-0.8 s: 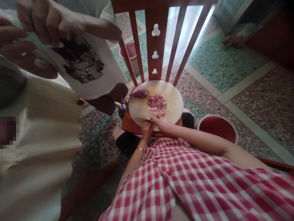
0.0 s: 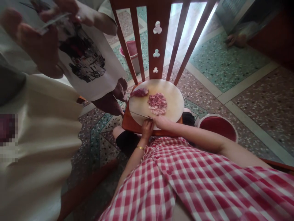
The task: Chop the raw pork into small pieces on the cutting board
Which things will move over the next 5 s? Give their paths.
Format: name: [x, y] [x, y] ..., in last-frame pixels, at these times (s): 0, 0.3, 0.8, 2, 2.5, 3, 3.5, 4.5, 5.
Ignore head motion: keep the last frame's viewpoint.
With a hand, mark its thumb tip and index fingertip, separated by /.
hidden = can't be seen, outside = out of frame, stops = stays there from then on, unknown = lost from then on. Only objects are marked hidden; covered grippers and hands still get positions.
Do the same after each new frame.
steel kitchen knife with black handle: [144, 117] [153, 116] [142, 120] [157, 114] [153, 116] [145, 113] [154, 110] [158, 103] [163, 112]
left hand: [153, 123]/[154, 122] [152, 124]/[153, 121] [151, 123]/[151, 121] [154, 120]/[153, 117] [153, 121]/[153, 118] [152, 120]/[153, 119] [153, 120]/[154, 118] [150, 121]/[152, 119] [152, 114]/[151, 115]
right hand: [156, 122]/[154, 121] [166, 122]/[165, 122] [154, 123]/[153, 122] [169, 120]/[166, 120] [165, 121]/[164, 121] [156, 118]/[154, 118] [166, 117]/[164, 115] [167, 112]/[166, 111] [172, 120]/[172, 121]

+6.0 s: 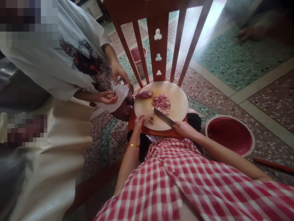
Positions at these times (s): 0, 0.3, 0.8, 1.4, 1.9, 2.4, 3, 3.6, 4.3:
steel kitchen knife with black handle: [165, 118] [161, 118] [155, 114] [147, 115] [147, 115] [146, 116] [155, 112] [142, 115] [151, 113]
left hand: [145, 117]/[144, 116] [152, 121]/[152, 123] [146, 119]/[146, 119] [150, 119]/[151, 117] [150, 119]/[151, 118] [150, 118]/[151, 117] [150, 119]/[152, 118] [150, 120]/[152, 118] [149, 119]/[149, 118]
right hand: [173, 125]/[174, 128] [171, 125]/[172, 127] [164, 121]/[164, 120] [161, 123]/[158, 119] [159, 119]/[156, 117] [157, 120]/[156, 119] [167, 119]/[164, 116] [151, 119]/[150, 118] [163, 119]/[162, 118]

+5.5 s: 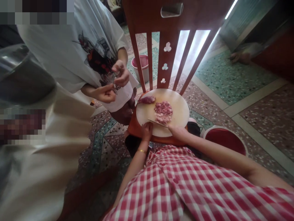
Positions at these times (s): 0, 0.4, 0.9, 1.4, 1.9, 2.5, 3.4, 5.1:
steel kitchen knife with black handle: [159, 123] [153, 123] [143, 121] [153, 123] [153, 123] [148, 124] [151, 126] [166, 110]
pile of chopped pork pieces: [164, 112] [164, 112] [164, 112] [164, 112] [164, 112] [164, 112] [164, 112] [164, 106]
right hand: [171, 129]/[168, 128] [166, 130]/[164, 129] [155, 126]/[152, 125] [165, 130]/[163, 129] [163, 128]/[161, 128] [157, 129]/[154, 127] [163, 131]/[160, 130] [179, 113]/[176, 113]

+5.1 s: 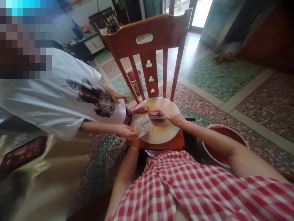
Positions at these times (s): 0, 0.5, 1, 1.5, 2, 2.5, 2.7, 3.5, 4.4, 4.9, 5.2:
steel kitchen knife with black handle: [158, 117] [167, 119] [169, 132] [167, 132] [153, 128] [157, 128] [152, 130] [146, 128] [153, 131] [148, 130] [165, 132]
thick chunk of raw pork: [141, 110] [141, 110] [141, 110] [140, 111] [131, 116] [148, 131] [147, 131] [145, 129] stops
right hand: [170, 119]/[168, 119] [176, 121]/[174, 120] [184, 133]/[183, 134] [183, 136]/[180, 136] [162, 130]/[162, 130] [168, 135]/[168, 135] [165, 138]/[166, 138] [156, 133]/[154, 129] [164, 136]/[163, 134] [157, 134]/[156, 133] [178, 138]/[179, 138]

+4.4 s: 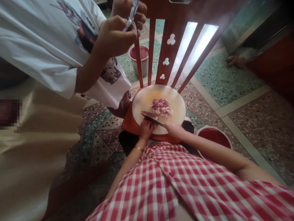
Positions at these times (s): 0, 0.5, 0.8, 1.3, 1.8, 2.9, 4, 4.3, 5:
steel kitchen knife with black handle: [154, 120] [149, 119] [167, 124] [169, 123] [164, 121] [158, 118] [159, 117] [152, 114] [158, 117]
thick chunk of raw pork: [150, 117] [150, 117] [150, 117] [156, 117] [153, 120] [155, 118] stops
left hand: [152, 124]/[153, 124] [152, 127]/[152, 123] [147, 124]/[147, 122] [150, 112]/[151, 107] [149, 124]/[149, 118] [153, 121]/[156, 118] stops
right hand: [166, 128]/[164, 126] [159, 125]/[157, 124] [179, 133]/[179, 133] [179, 133]/[179, 133] [175, 131]/[174, 131] [170, 125]/[167, 123] [171, 125]/[168, 124] [163, 122]/[160, 121] [168, 124]/[164, 122]

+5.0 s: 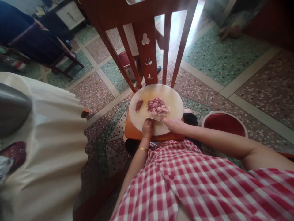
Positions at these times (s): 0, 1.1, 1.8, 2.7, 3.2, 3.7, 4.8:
steel kitchen knife with black handle: [155, 119] [142, 115] [152, 118] [155, 119] [149, 117] [145, 116] [149, 118]
right hand: [166, 123]/[162, 122] [156, 120]/[153, 117] [167, 124]/[163, 122] [166, 123]/[163, 120] [165, 123]/[161, 120] [158, 120]/[156, 119] [162, 123]/[159, 121]

